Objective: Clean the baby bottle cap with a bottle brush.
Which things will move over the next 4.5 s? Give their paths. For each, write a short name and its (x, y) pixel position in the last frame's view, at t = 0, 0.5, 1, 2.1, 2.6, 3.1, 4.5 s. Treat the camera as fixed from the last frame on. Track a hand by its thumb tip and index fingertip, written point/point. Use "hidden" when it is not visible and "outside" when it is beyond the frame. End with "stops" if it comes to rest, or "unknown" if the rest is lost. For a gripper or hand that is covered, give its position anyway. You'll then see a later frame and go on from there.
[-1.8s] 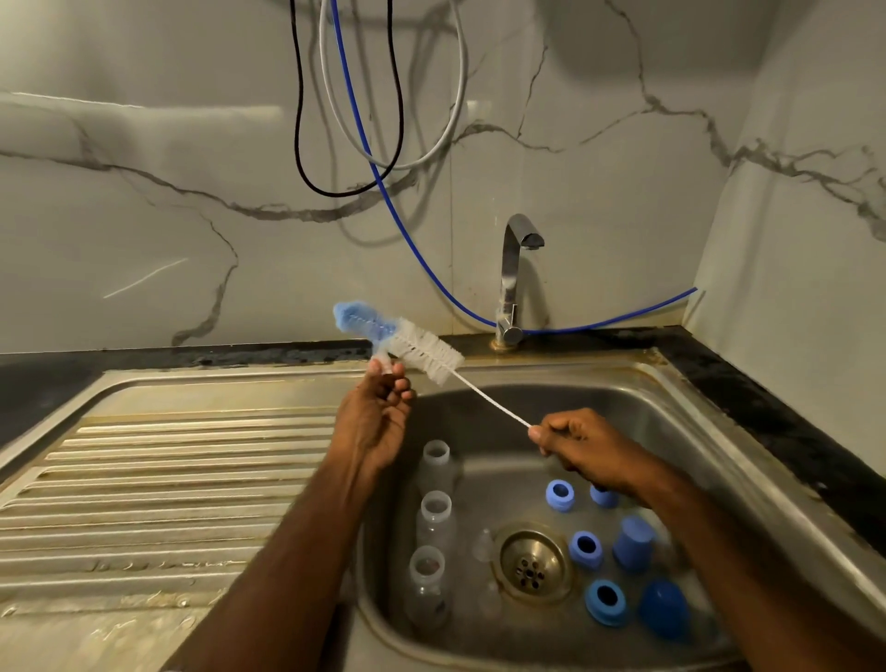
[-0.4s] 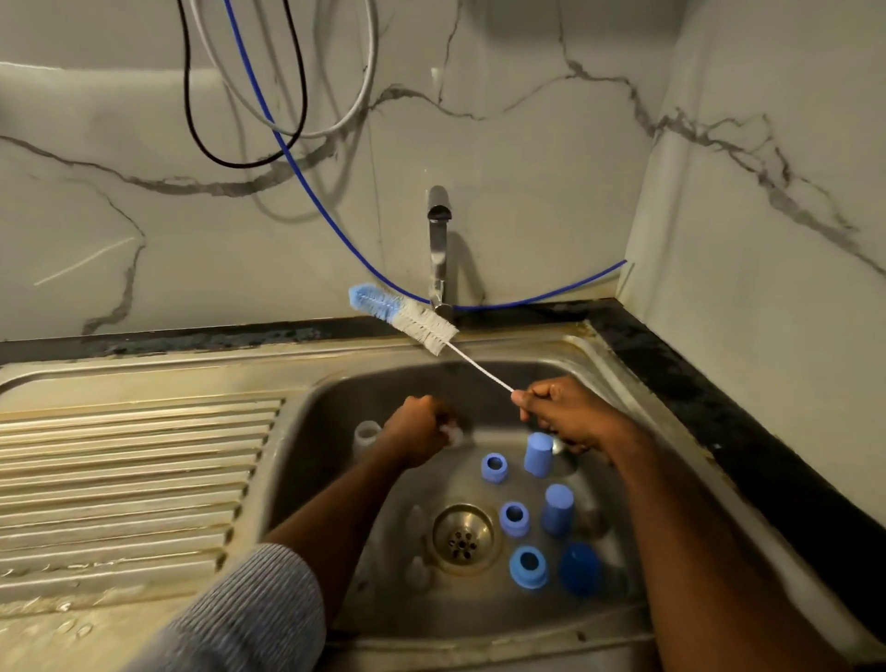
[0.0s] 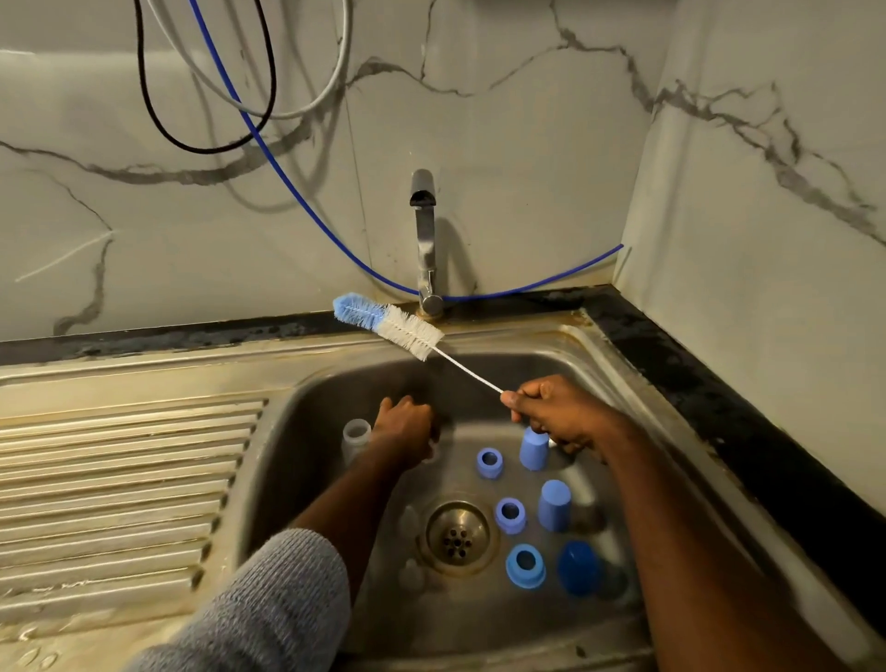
blue and white bottle brush: (414, 334) (416, 334) (408, 320) (361, 367) (358, 366) (332, 318) (327, 322)
periwinkle bottle screw ring: (490, 463) (491, 462) (443, 383) (247, 355) (238, 356) (349, 355) (346, 357)
left hand: (429, 445)/(435, 432) (486, 479)/(499, 439) (442, 386)/(442, 388) (240, 359)/(265, 357) (229, 353)/(262, 350) (326, 351)/(358, 349) (319, 351)/(350, 350)
right hand: (503, 389)/(516, 420) (503, 389)/(516, 419) (494, 383)/(507, 414) (475, 410)/(488, 441) (480, 400)/(487, 423) (446, 385)/(452, 407) (441, 386)/(451, 408)

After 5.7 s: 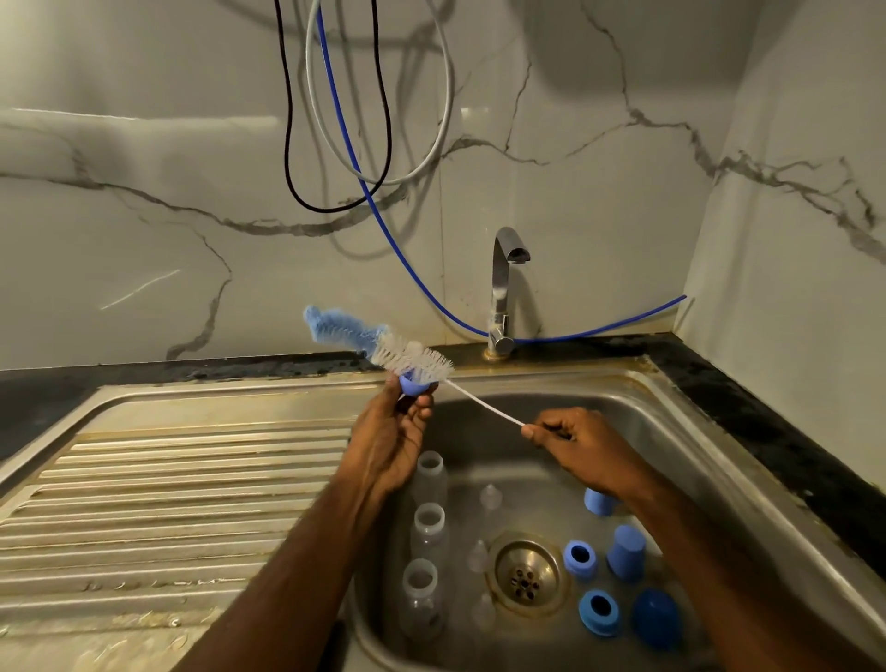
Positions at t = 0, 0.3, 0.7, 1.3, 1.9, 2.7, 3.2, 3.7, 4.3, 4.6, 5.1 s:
blue and white bottle brush: (418, 362) (417, 360) (425, 361) (428, 352) (432, 359) (435, 353) (418, 359) (431, 376) (434, 348) (427, 371) (435, 372)
periwinkle bottle screw ring: (417, 384) (420, 384) (417, 384) (435, 385) (429, 387) (443, 393) (435, 391) (426, 394) (451, 400) (412, 392) (410, 383)
left hand: (395, 373)/(422, 374) (400, 372)/(423, 373) (398, 373)/(424, 375) (412, 377)/(440, 379) (411, 380)/(438, 381) (423, 384)/(451, 394) (417, 384)/(446, 388) (404, 384)/(433, 385) (450, 403)/(448, 390) (429, 393)/(422, 377) (423, 390)/(407, 370)
right hand: (525, 425)/(538, 450) (524, 431)/(540, 457) (531, 429)/(546, 453) (530, 420)/(549, 449) (535, 422)/(549, 450) (533, 419)/(551, 448) (519, 431)/(538, 456) (534, 434)/(560, 460) (532, 412)/(552, 441) (533, 429)/(563, 456) (528, 429)/(548, 459)

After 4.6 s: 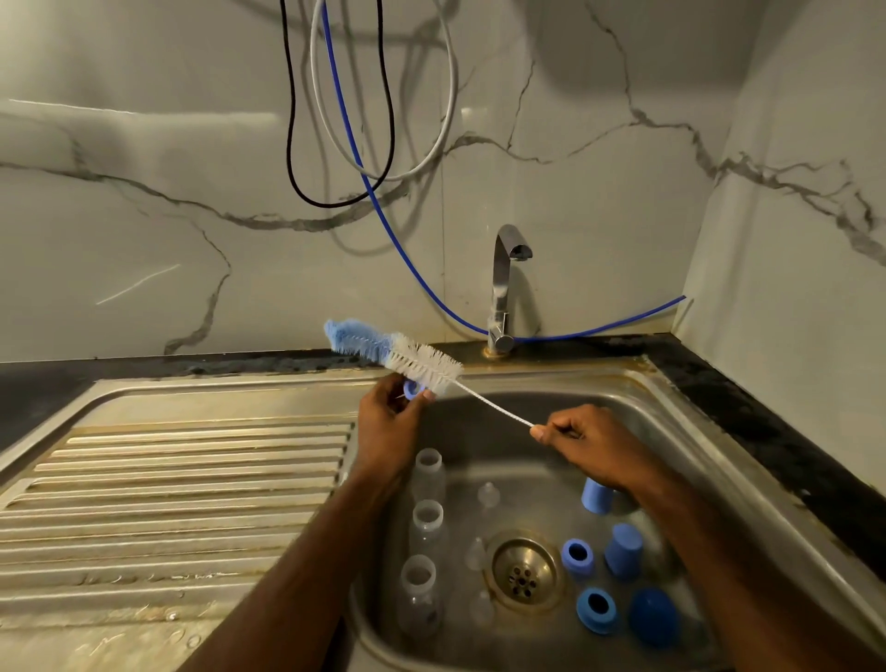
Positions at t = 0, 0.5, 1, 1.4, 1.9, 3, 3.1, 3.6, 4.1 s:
blue and white bottle brush: (428, 367) (435, 368) (430, 349) (413, 357) (431, 346) (428, 357) (429, 369) (423, 353) (423, 354)
periwinkle bottle screw ring: (413, 388) (410, 379) (424, 386) (435, 392) (431, 386) (412, 379) (406, 384) (423, 387) (414, 385)
left hand: (429, 390)/(422, 373) (423, 387)/(407, 366) (434, 395)/(420, 372) (446, 399)/(432, 381) (441, 396)/(425, 372) (427, 388)/(416, 369) (421, 389)/(410, 375) (435, 399)/(420, 379) (412, 383)/(411, 374)
right hand: (533, 427)/(563, 454) (528, 426)/(547, 456) (515, 426)/(539, 456) (506, 430)/(522, 455) (517, 425)/(536, 453) (521, 432)/(544, 461) (522, 437)/(547, 467) (512, 432)/(539, 463) (513, 428)/(533, 461)

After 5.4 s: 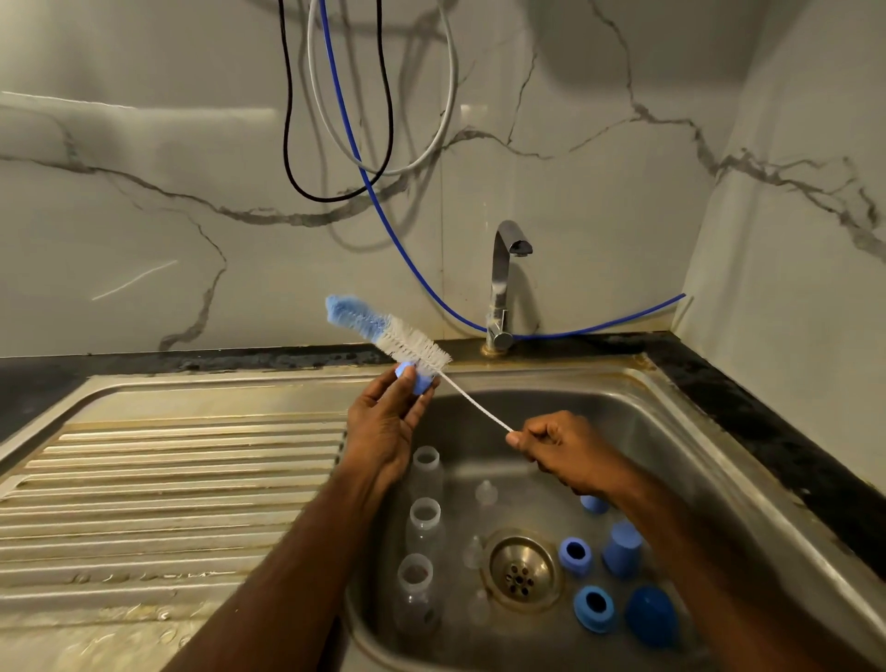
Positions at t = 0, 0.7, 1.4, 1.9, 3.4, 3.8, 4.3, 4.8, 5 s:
periwinkle bottle screw ring: (415, 376) (419, 384) (421, 385) (428, 391) (411, 378) (410, 380) (425, 378) (414, 377) (432, 383)
left hand: (411, 373)/(415, 366) (412, 384)/(409, 372) (432, 395)/(412, 363) (430, 401)/(424, 373) (404, 384)/(411, 372) (402, 383)/(410, 373) (414, 386)/(424, 371) (403, 384)/(412, 367) (422, 390)/(430, 372)

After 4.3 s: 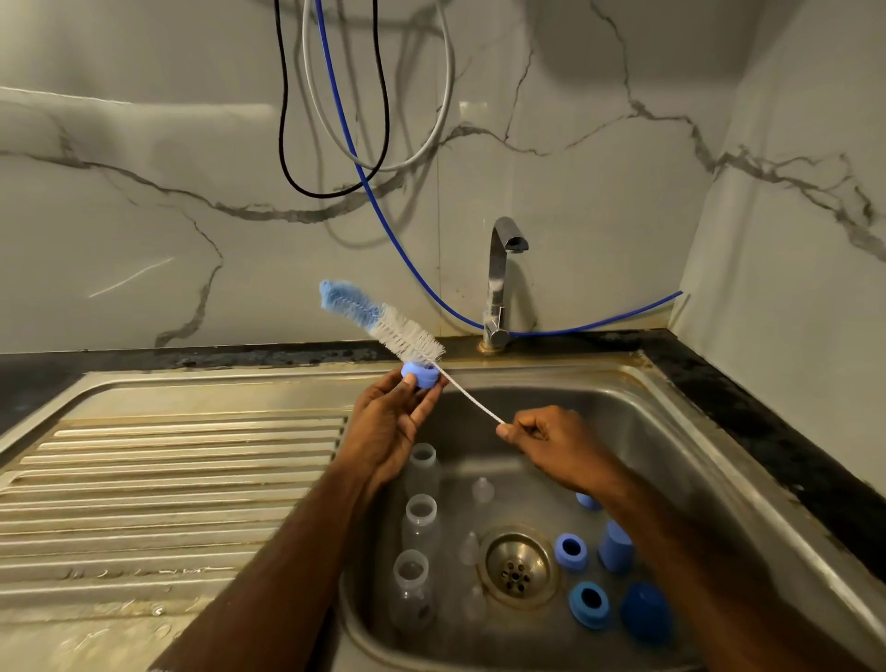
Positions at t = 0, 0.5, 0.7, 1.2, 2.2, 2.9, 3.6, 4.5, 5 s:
blue and white bottle brush: (413, 339) (420, 350) (417, 337) (426, 345) (425, 336) (489, 335) (504, 363) (500, 352) (451, 365)
periwinkle bottle screw ring: (421, 374) (409, 373) (428, 379) (419, 375) (432, 380) (470, 414) (547, 475) (541, 485) (541, 485)
periwinkle cylindrical bottle cap: (586, 500) (586, 500) (586, 500) (586, 500) (586, 500) (586, 500) (586, 500) (558, 435) (355, 379)
left hand: (411, 382)/(421, 368) (400, 381)/(409, 364) (418, 386)/(426, 368) (408, 383)/(418, 368) (421, 387)/(432, 370) (475, 438)/(468, 402) (551, 493)/(544, 463) (572, 435)/(551, 433) (344, 377)/(350, 379)
right hand: (499, 425)/(517, 452) (515, 426)/(541, 452) (505, 424)/(527, 449) (519, 421)/(541, 447) (510, 421)/(530, 447) (576, 408)/(604, 438) (586, 421)/(611, 448) (581, 412)/(597, 440) (551, 424)/(565, 452)

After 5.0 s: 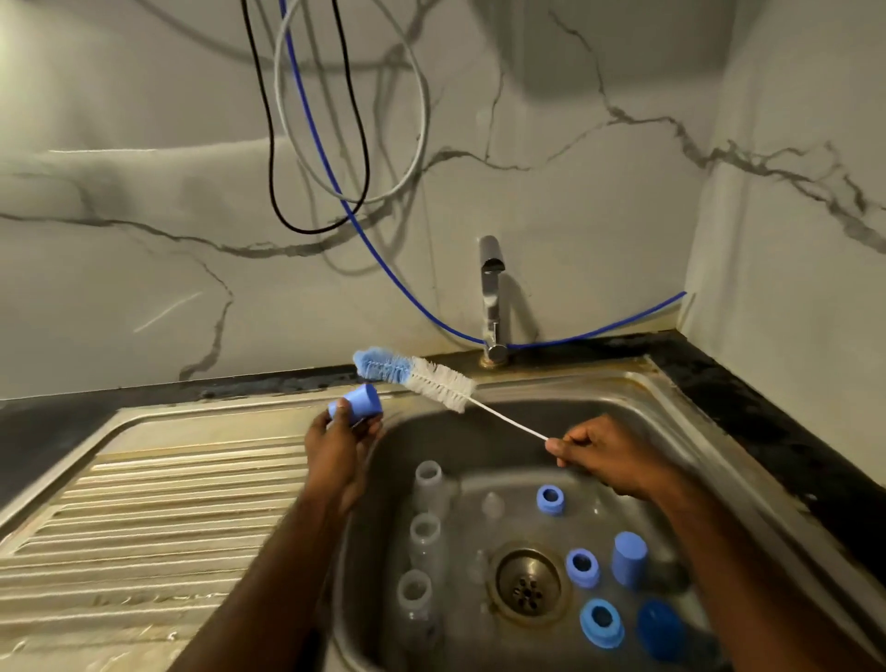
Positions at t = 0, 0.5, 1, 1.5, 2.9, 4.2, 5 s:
blue and white bottle brush: (444, 385) (436, 419) (417, 395) (405, 420) (402, 401) (434, 405) (432, 404)
periwinkle cylindrical bottle cap: (356, 403) (354, 401) (337, 395) (328, 394) (320, 384) (333, 385) (337, 388)
left hand: (343, 403)/(350, 403) (343, 398)/(344, 387) (344, 392)/(326, 382) (330, 395)/(318, 381) (327, 389)/(312, 365) (336, 390)/(321, 369) (336, 386)/(325, 370)
right hand: (546, 440)/(562, 466) (542, 467)/(558, 492) (542, 423)/(550, 421) (525, 456)/(537, 452) (513, 463)/(526, 460) (552, 423)/(551, 409) (548, 423)/(547, 405)

